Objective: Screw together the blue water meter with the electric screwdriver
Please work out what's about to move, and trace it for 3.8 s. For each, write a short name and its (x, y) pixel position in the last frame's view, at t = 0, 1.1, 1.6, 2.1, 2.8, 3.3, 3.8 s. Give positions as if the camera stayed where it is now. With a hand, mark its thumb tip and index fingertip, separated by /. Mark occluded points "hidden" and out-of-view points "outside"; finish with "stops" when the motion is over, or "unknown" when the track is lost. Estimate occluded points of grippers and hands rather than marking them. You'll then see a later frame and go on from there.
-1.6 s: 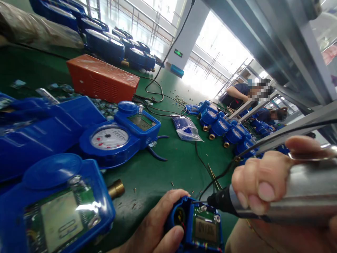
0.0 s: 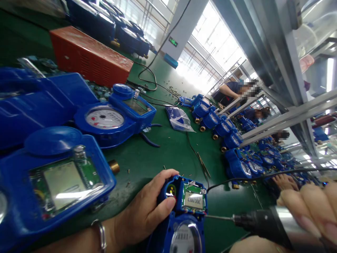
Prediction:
silver and black electric screwdriver: (290, 226) hidden hidden (291, 183) (197, 166) stops

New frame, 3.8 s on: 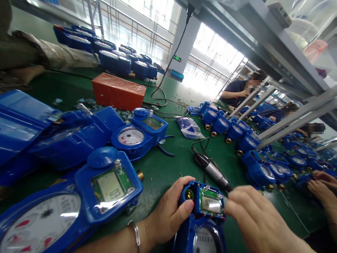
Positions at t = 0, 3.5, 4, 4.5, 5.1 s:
blue water meter with exposed circuit board: (202, 221) hidden hidden (201, 208) (200, 215)
right hand: (232, 194)/(221, 197) (199, 175)/(199, 170) (196, 171)/(199, 170) (200, 181)/(199, 180) (190, 159)/(188, 160)

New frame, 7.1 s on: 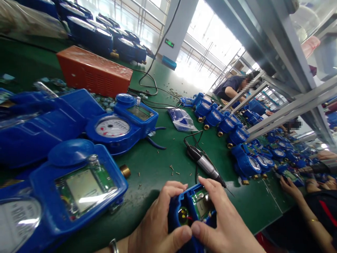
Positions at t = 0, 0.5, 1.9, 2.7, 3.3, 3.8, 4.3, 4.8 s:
blue water meter with exposed circuit board: (196, 221) (194, 221) (200, 221) (205, 221) (204, 220) (199, 215) (209, 219) (214, 218)
left hand: (186, 230)/(185, 195) (192, 242)/(188, 191) (184, 212)/(191, 186) (191, 204)/(192, 183) (189, 203)/(191, 182) (183, 188)/(185, 174) (215, 207)/(220, 178) (223, 207)/(219, 185)
right hand: (192, 229)/(200, 181) (195, 224)/(201, 185) (224, 213)/(213, 186) (233, 194)/(229, 188) (225, 202)/(221, 200) (228, 203)/(203, 182) (221, 228)/(208, 183) (220, 234)/(207, 188)

